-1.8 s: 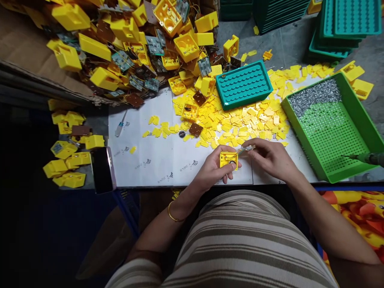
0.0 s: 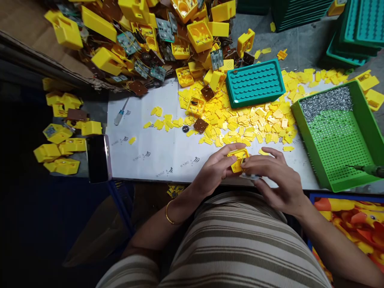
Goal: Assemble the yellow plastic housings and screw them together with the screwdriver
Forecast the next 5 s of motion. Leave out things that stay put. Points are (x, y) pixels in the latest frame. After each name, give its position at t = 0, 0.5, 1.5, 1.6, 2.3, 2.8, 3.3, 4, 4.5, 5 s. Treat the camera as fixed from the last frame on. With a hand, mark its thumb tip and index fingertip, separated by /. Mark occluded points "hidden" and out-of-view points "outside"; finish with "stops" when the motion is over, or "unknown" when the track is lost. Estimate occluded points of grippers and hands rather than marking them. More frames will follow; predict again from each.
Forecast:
small circuit board: (253, 178) (239, 177) (241, 177) (241, 177) (246, 170) (239, 176) (238, 172) (239, 172) (240, 168) (253, 160)
left hand: (240, 156)/(245, 147) (246, 159)/(248, 147) (240, 161)/(248, 146) (239, 161)/(248, 146) (242, 167)/(242, 149) (237, 169)/(246, 148) (237, 179)/(245, 151) (243, 179)/(246, 152) (246, 177)/(248, 153) (244, 166)/(245, 151)
right hand: (253, 178)/(244, 175) (244, 179)/(238, 178) (255, 183)/(243, 177) (255, 183)/(243, 175) (249, 188)/(241, 178) (253, 187)/(242, 178) (248, 180)/(242, 178) (246, 176)/(241, 173) (249, 169)/(246, 170) (247, 166)/(240, 163)

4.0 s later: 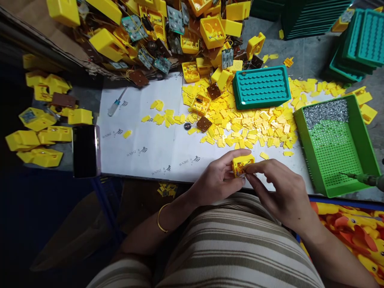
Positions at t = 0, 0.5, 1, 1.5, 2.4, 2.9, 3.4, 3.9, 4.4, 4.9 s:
yellow plastic housing: (243, 165) (246, 164) (242, 161) (264, 158) (284, 161) (285, 161) (288, 163) (290, 163) stops
small circuit board: (244, 174) (246, 170) (257, 163) (265, 158) (284, 162) (285, 161) (289, 163) (291, 164) stops
electric screwdriver: (371, 181) (371, 181) (371, 181) outside outside outside outside outside outside outside
left hand: (248, 182)/(252, 154) (251, 180)/(253, 156) (249, 168)/(249, 154) (268, 157)/(267, 148) (289, 162)/(284, 154) (290, 161)/(284, 154) (295, 164)/(291, 156) (299, 164)/(293, 157) (303, 163)/(300, 159) (296, 165)/(298, 160)
right hand: (251, 179)/(247, 176) (256, 172)/(252, 173) (253, 168)/(245, 165) unknown

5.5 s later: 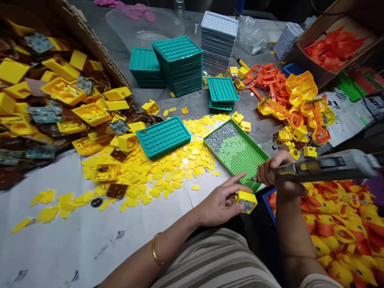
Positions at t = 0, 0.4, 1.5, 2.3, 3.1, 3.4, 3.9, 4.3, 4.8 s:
yellow plastic housing: (246, 201) (243, 196) (200, 188) (139, 209) (130, 183) (134, 187) (133, 189) (128, 191) (124, 193)
electric screwdriver: (321, 169) (283, 173) stops
teal plastic tray: (163, 136) (163, 136) (163, 136) (163, 136) (163, 136) (163, 136) (160, 136) (160, 134) (146, 118)
left hand: (246, 208)/(254, 195) (244, 202)/(253, 194) (200, 195)/(205, 180) (136, 203)/(145, 191) (131, 184)/(135, 173) (134, 186)/(138, 176) (127, 189)/(133, 178) (125, 190)/(132, 179) (122, 193)/(130, 180)
right hand: (288, 191)/(276, 171) (247, 152)/(245, 154) (293, 182)/(277, 181) (137, 129)/(137, 128) (137, 181)/(139, 184) (141, 186)/(145, 188) (140, 154)/(152, 151) (139, 147)/(147, 147) (150, 118)/(158, 121)

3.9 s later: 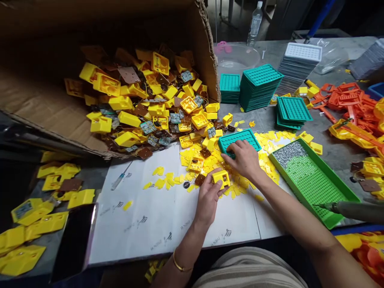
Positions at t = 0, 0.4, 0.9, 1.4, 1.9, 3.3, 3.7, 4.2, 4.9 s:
yellow plastic housing: (221, 180) (218, 181) (215, 181) (217, 182) (217, 181) (233, 188) (235, 188) (235, 190) (229, 192)
teal plastic tray: (239, 142) (241, 140) (250, 127) (306, 41) (292, 105) stops
left hand: (222, 179)/(219, 171) (220, 179)/(218, 172) (218, 181)/(216, 172) (218, 181)/(217, 172) (217, 179)/(216, 171) (233, 186)/(233, 177) (235, 186)/(237, 178) (237, 188)/(237, 180) (228, 189)/(229, 181)
right hand: (223, 153)/(229, 153) (223, 148)/(226, 149) (258, 129)/(258, 131) (321, 68)/(319, 61) (308, 104)/(311, 105) (241, 168)/(242, 168) (243, 184)/(241, 184) (239, 188)/(239, 188) (233, 152)/(231, 154)

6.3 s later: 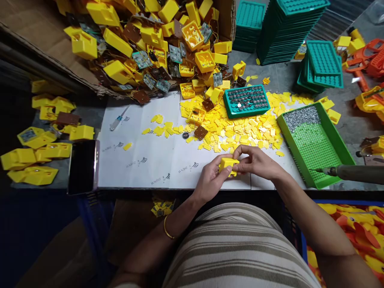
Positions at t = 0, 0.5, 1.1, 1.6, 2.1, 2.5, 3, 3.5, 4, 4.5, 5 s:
yellow plastic housing: (229, 166) (233, 170) (230, 178) (231, 170) (230, 173) (228, 175) (226, 176) (221, 171) (221, 171) (222, 172) (247, 168)
small yellow battery cover: hidden hidden hidden (251, 140) (231, 169) (227, 170) (226, 172) (221, 167) (221, 167) (222, 168) (250, 167)
left hand: (236, 168)/(236, 158) (234, 168)/(236, 161) (232, 178)/(226, 169) (235, 170)/(231, 161) (226, 169)/(229, 161) (229, 168)/(230, 163) (223, 169)/(229, 166) (217, 164)/(224, 164) (218, 164)/(225, 163) (222, 167)/(228, 162) (247, 162)/(251, 161)
right hand: (231, 171)/(236, 161) (240, 178)/(235, 160) (250, 141)/(247, 140) (249, 141)/(248, 141) (235, 171)/(237, 168) (232, 171)/(228, 171) (225, 171)/(227, 162) (221, 164)/(221, 160) stops

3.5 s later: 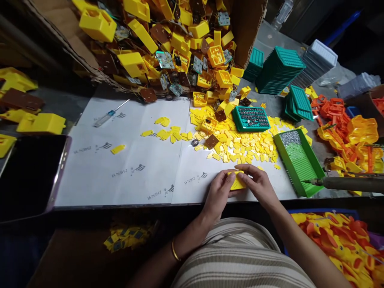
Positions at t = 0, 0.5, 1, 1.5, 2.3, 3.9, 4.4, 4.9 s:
yellow plastic housing: (237, 181) (237, 181) (238, 182) (257, 178) (281, 182) (281, 177) (283, 177) (290, 181)
electric screwdriver: (353, 183) (353, 183) (353, 183) (353, 183) outside hidden hidden outside
small yellow battery cover: (237, 178) (237, 178) (238, 179) (259, 178) (283, 183) (283, 177) (285, 177) (292, 179)
left hand: (236, 173)/(238, 174) (237, 174)/(239, 173) (242, 176)/(241, 172) (258, 173)/(259, 173) (287, 178)/(280, 179) (289, 174)/(282, 175) (293, 173)/(284, 176) (301, 183)/(294, 181)

